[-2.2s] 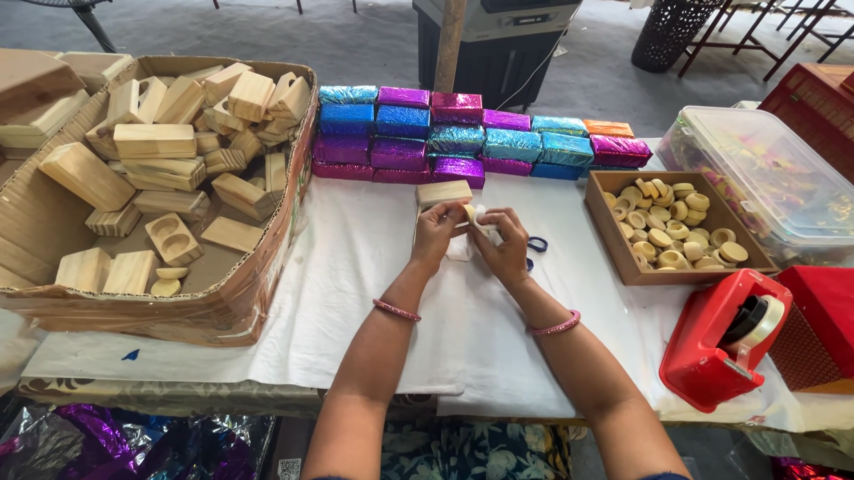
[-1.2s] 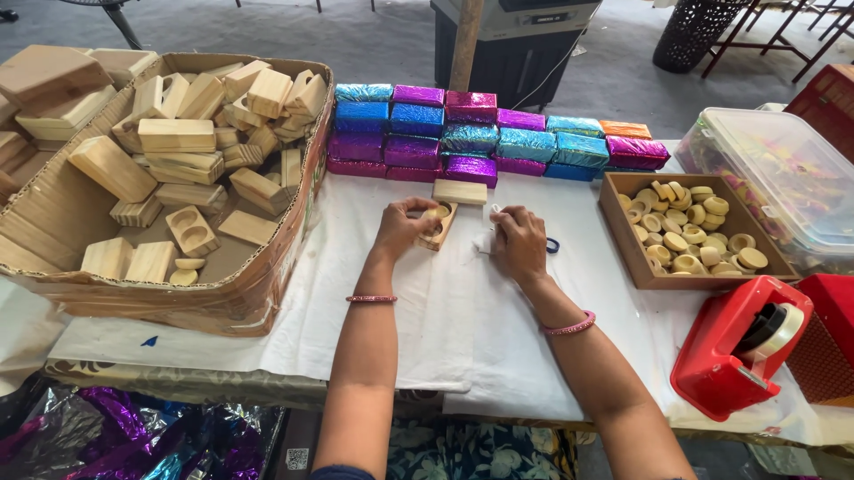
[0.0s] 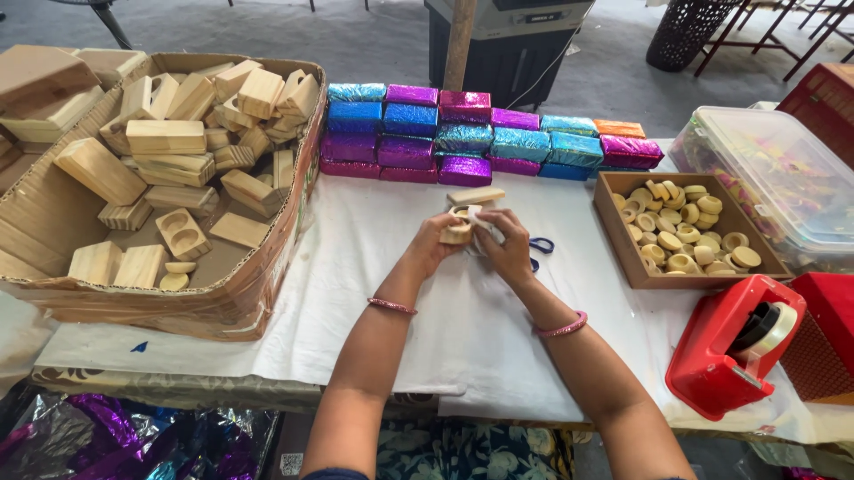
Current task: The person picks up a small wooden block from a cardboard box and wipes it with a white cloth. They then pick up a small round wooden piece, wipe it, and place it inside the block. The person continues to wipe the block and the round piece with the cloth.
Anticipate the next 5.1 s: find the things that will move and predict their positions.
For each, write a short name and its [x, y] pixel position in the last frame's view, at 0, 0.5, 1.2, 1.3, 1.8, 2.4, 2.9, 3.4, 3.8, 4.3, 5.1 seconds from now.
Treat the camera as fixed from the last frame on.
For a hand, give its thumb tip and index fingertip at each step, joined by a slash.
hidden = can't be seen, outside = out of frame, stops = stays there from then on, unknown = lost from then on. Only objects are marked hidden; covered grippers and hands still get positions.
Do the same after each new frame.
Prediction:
small round wooden piece: [458, 229] [458, 246] [460, 244] [460, 244] [468, 253] stops
left hand: [458, 217]/[467, 214] [465, 226]/[470, 211] [449, 214]/[451, 194] [453, 211]/[460, 201] [458, 202]/[482, 209] [462, 204]/[482, 205] [442, 197]/[469, 200] [447, 198]/[472, 200] [449, 199]/[469, 197] [440, 198]/[469, 196] [454, 201]/[477, 200]
right hand: [478, 228]/[479, 216] [481, 235]/[475, 222] [462, 252]/[455, 240] [466, 240]/[462, 226] [472, 240]/[465, 224] [480, 237]/[475, 228] [477, 231]/[471, 217] [470, 244]/[463, 231] [475, 237]/[470, 223] [463, 244]/[457, 231] [480, 235]/[475, 224]

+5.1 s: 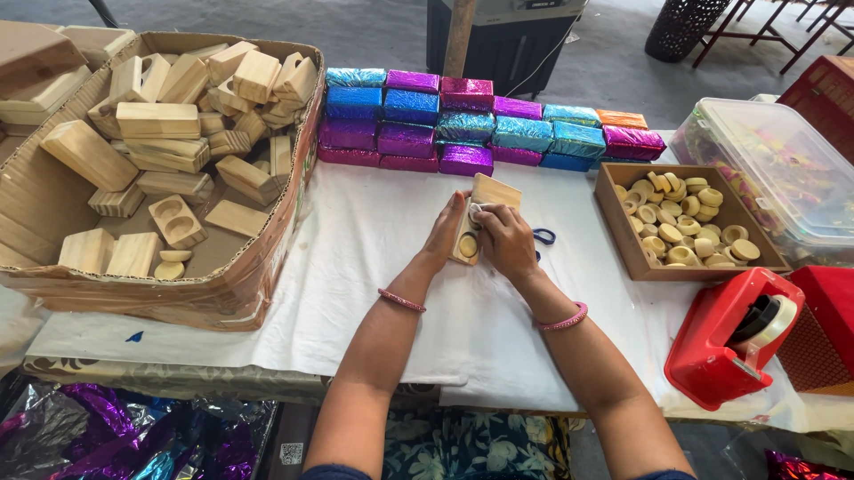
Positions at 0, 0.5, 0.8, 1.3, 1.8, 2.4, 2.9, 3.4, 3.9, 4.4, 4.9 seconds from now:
wooden block with swivel lid: [468, 229] [472, 229] [472, 229] [471, 229] [468, 228] [467, 229] [467, 226] [471, 227] [464, 223] [459, 210] [458, 213]
white cloth: [478, 212] [489, 205] [491, 199] [493, 199] [486, 211] [477, 217] [478, 222] [484, 217] [480, 212] [467, 221] [476, 217]
left hand: [456, 193]/[479, 192] [463, 195]/[479, 197] [467, 194]/[477, 199] [470, 197]/[479, 199] [462, 198]/[474, 193] [458, 194]/[475, 192] [451, 191]/[476, 188] [458, 192]/[476, 190] [454, 190]/[472, 184] [431, 189]/[463, 179] [460, 195]/[468, 188]
right hand: [482, 227]/[478, 216] [497, 215]/[490, 207] [495, 214]/[487, 202] [493, 222]/[478, 204] [483, 229]/[477, 220] [481, 235]/[474, 227] [479, 236]/[480, 232] [489, 225]/[487, 217] [481, 232]/[473, 223] [468, 240]/[459, 229] [461, 247]/[451, 231]

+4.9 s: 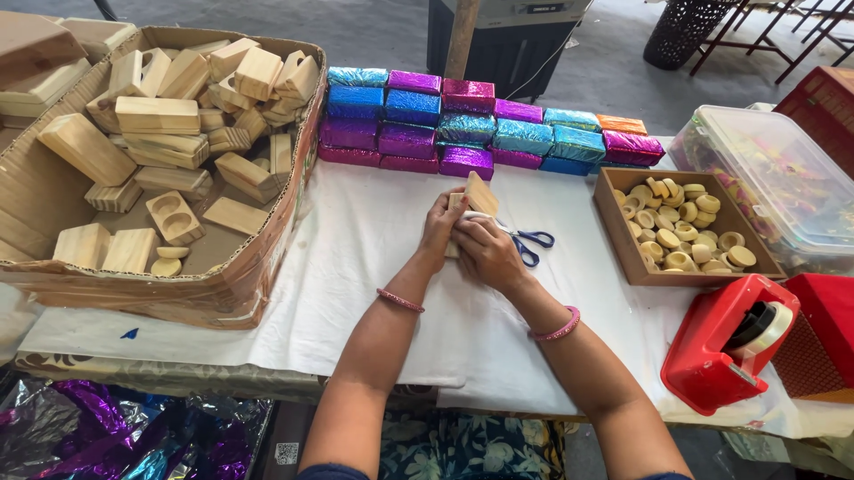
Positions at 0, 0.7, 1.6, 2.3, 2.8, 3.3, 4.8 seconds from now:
left hand: [461, 195]/[468, 189] [450, 190]/[464, 197] [456, 193]/[469, 191] [450, 193]/[462, 190] stops
right hand: [461, 247]/[451, 231] [464, 236]/[458, 225] [481, 228]/[473, 216] [484, 228]/[478, 219] [483, 224]/[479, 212] [483, 232]/[475, 222] [478, 240]/[470, 230]

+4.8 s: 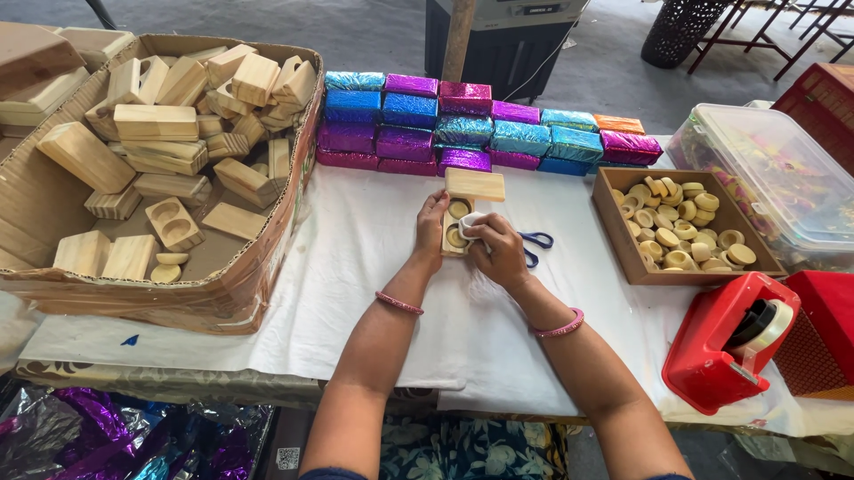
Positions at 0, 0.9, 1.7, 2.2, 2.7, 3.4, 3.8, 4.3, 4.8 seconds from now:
white cloth: [471, 227] [482, 214] [482, 210] [483, 210] [503, 222] [527, 224] [492, 226] [478, 200] [472, 208]
left hand: [442, 195]/[450, 189] [450, 197]/[458, 192] [458, 198]/[468, 194] [459, 199]/[471, 199] [440, 194]/[447, 184] [442, 193]/[440, 182] [438, 197]/[431, 180] [455, 204]/[458, 191] [453, 204]/[461, 194]
right hand: [477, 242]/[468, 232] [485, 228]/[479, 216] [482, 225]/[477, 211] [483, 225]/[481, 212] [499, 215]/[505, 205] [473, 228]/[469, 222] [502, 225]/[496, 209] [479, 217]/[480, 197] [471, 230]/[472, 213]

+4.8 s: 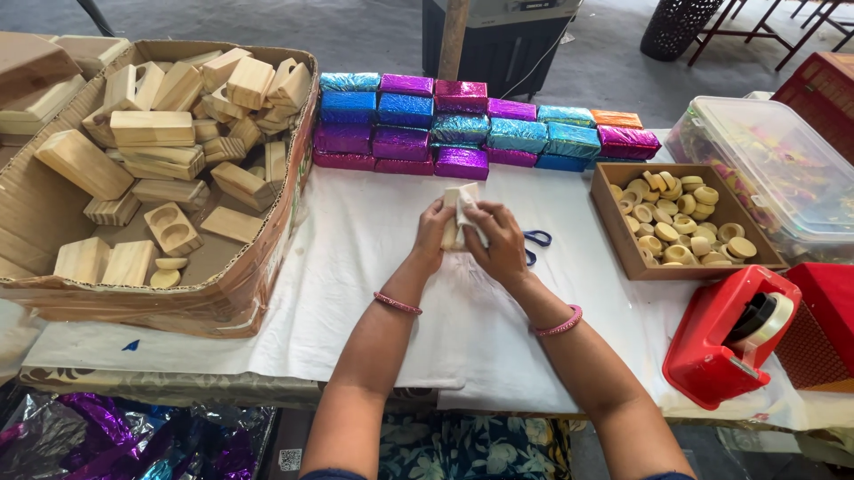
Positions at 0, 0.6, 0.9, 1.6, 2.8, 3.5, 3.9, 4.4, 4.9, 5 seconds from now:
white cloth: [467, 205] [481, 204] [459, 222] [462, 233] [459, 246] [476, 222] [477, 212] [477, 214] [468, 219] [460, 231]
right hand: [467, 228]/[467, 211] [466, 226]/[467, 217] [456, 246]/[454, 240] [461, 244]/[464, 237] [461, 246]/[463, 239] [470, 231]/[473, 218] [472, 226]/[477, 206] [472, 223]/[473, 210] [461, 233]/[460, 224] [457, 242]/[455, 234]

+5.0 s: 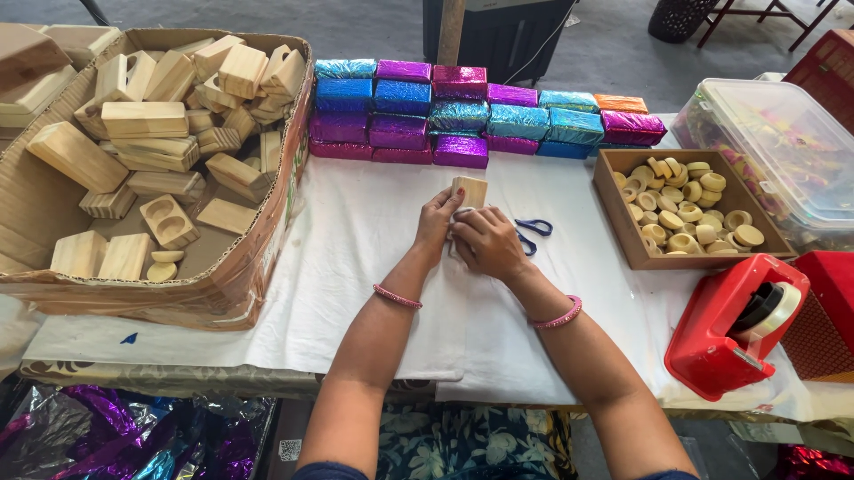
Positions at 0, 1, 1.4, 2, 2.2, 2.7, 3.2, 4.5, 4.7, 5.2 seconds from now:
wooden block with swivel lid: [466, 201] [444, 199] [466, 210] [466, 209] [451, 199] [461, 205] [468, 211] [465, 210] [468, 211] [479, 198]
white cloth: [462, 220] [460, 226] [486, 213] [486, 218] [468, 228] [480, 223] [487, 220] [484, 220] [488, 218] [464, 232]
left hand: [460, 189]/[467, 186] [434, 183]/[440, 175] [463, 192]/[465, 176] [462, 191]/[467, 175] [439, 183]/[444, 169] [454, 187]/[456, 170] [463, 191]/[467, 175] [455, 188]/[464, 175] [463, 193]/[470, 177] [456, 184]/[474, 172]
right hand: [459, 231]/[456, 223] [455, 228]/[459, 216] [486, 202]/[491, 196] [492, 200]/[495, 197] [472, 213]/[475, 209] [483, 205]/[486, 201] [492, 200]/[495, 200] [483, 204]/[486, 199] [491, 201]/[494, 195] [463, 223]/[462, 203]

